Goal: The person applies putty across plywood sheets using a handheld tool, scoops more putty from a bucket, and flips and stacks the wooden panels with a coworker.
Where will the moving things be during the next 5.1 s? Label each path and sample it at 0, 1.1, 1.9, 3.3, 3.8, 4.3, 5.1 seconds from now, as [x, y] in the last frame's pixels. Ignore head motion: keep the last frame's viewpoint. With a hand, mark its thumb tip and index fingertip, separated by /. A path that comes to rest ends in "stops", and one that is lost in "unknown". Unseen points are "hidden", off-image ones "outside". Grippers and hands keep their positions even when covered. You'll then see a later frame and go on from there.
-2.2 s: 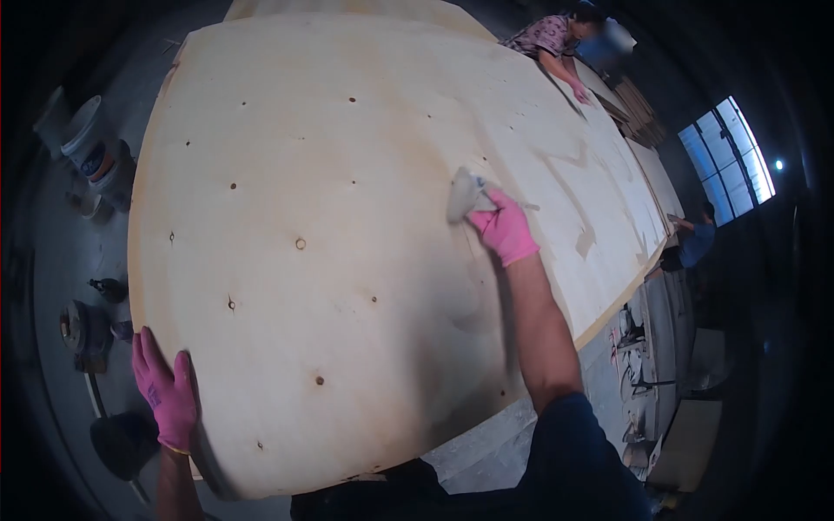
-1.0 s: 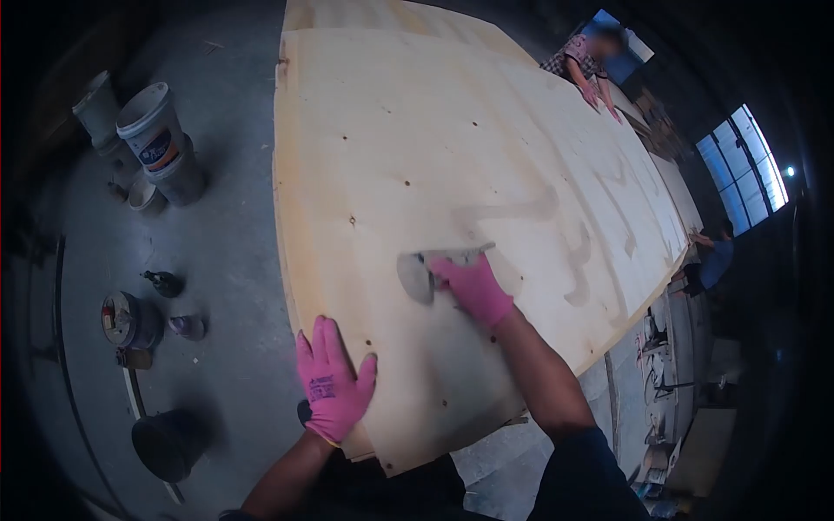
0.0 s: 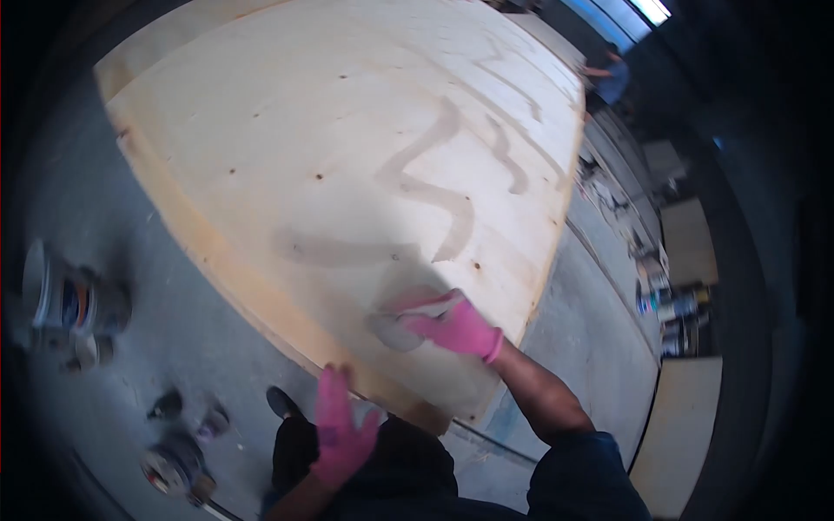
putty scraper: [407, 320] [314, 220] [157, 136] [74, 60] [96, 40] [104, 46] [118, 59]
left hand: [370, 411]/[338, 373] [96, 262]/[99, 256] [70, 240]/[71, 243] [41, 153]/[41, 157] [67, 75]/[66, 79] unknown
right hand: [420, 316]/[412, 299] [326, 204]/[325, 207] [151, 136]/[163, 139] [73, 59]/[73, 61] [92, 44]/[95, 41] unknown

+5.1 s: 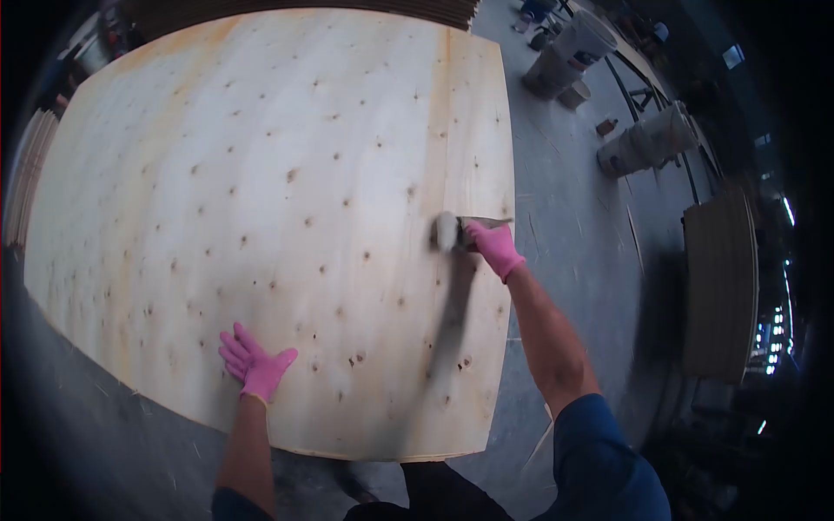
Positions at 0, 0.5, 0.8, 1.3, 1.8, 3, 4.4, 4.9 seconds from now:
putty scraper: [459, 229] [420, 351] [432, 377] [361, 445] [476, 366] [347, 438] [194, 409] [125, 379]
left hand: [288, 356]/[233, 328] [291, 361]/[237, 327] [242, 396]/[208, 352] [242, 405]/[210, 356] [240, 405]/[208, 355] [210, 478]/[205, 453] [99, 319]/[82, 291] [98, 325]/[81, 296]
right hand: [470, 216]/[462, 217] [432, 371]/[426, 349] [438, 387]/[435, 370] [372, 454]/[375, 441] [478, 375]/[478, 368] [360, 447]/[353, 433] [192, 406]/[199, 400] [129, 387]/[128, 374]

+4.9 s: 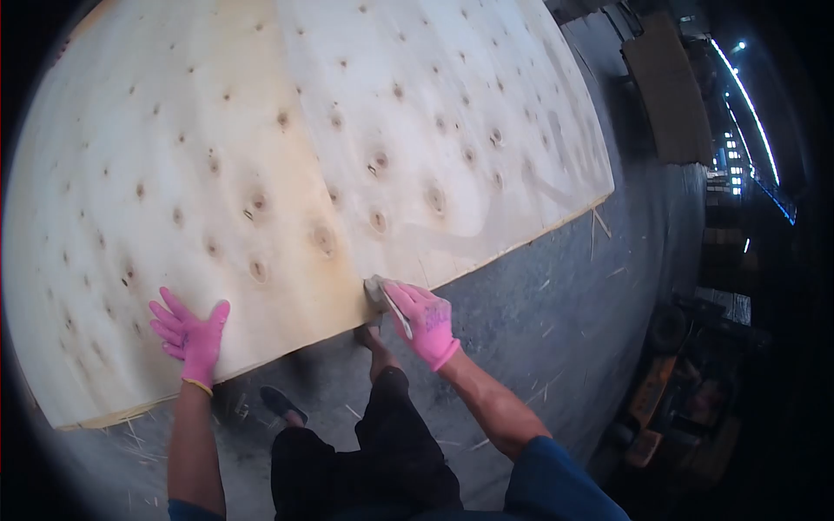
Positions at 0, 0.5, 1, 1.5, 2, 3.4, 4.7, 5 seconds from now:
putty scraper: [383, 296] [359, 161] [509, 139] [408, 135] [268, 41] [267, 218] [124, 355] [112, 369]
left hand: [223, 309]/[162, 293] [222, 315]/[160, 294] [219, 320]/[160, 293] [173, 214]/[115, 204] [171, 203]/[114, 201] [187, 463]/[171, 443] [130, 473]/[120, 456] [128, 469]/[120, 452]
right hand: [399, 300]/[392, 277] [367, 166]/[365, 155] [521, 132]/[514, 130] [415, 124]/[409, 121] [280, 37]/[273, 36] [273, 207]/[279, 203] [123, 362]/[127, 352] [121, 381]/[112, 367]

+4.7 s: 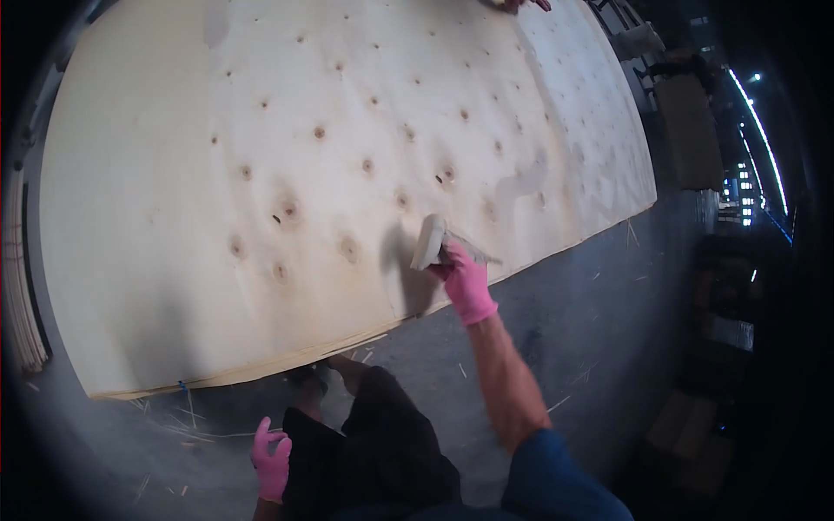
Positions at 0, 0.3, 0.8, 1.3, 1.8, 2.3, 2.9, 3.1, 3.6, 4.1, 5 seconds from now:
putty scraper: [438, 244] [399, 264] [295, 284] [355, 232] [364, 187] [209, 203] [188, 97] [195, 197] [224, 327] [156, 311] [114, 356]
left hand: [287, 442]/[268, 421] [280, 437]/[264, 416] [228, 448]/[215, 428] [129, 276]/[93, 262] [131, 284]/[93, 263] [132, 282]/[92, 263] [130, 279]/[91, 263] [129, 285]/[91, 265] [185, 467]/[174, 442] [152, 458]/[145, 440] [130, 463]/[127, 449]
right hand: [441, 249]/[436, 243] [414, 277]/[407, 259] [309, 302]/[303, 277] [361, 232]/[358, 224] [374, 187]/[375, 179] [214, 194]/[217, 193] [194, 96]/[195, 89] [208, 211]/[194, 189] [243, 345]/[225, 324] [163, 322]/[158, 306] [111, 360]/[116, 354]

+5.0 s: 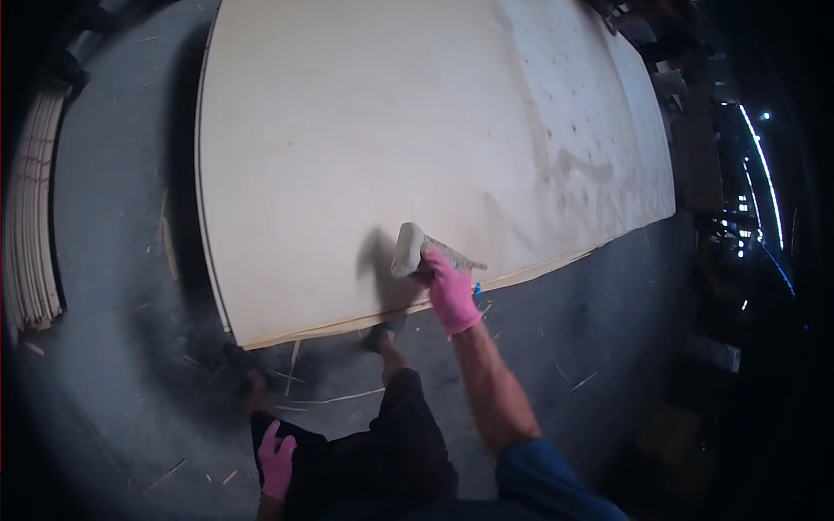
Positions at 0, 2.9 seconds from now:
putty scraper: [421, 251] outside
right hand: [421, 255]/[416, 251] outside

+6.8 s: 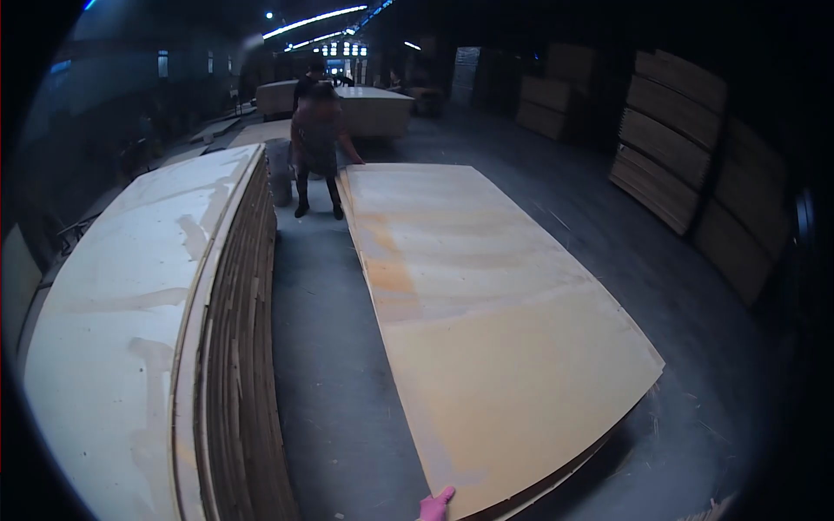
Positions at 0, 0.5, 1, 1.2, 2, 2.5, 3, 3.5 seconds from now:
large knotty plywood sheet: hidden hidden [512, 263] [445, 266] [297, 167] [119, 382] [68, 375] [85, 374]

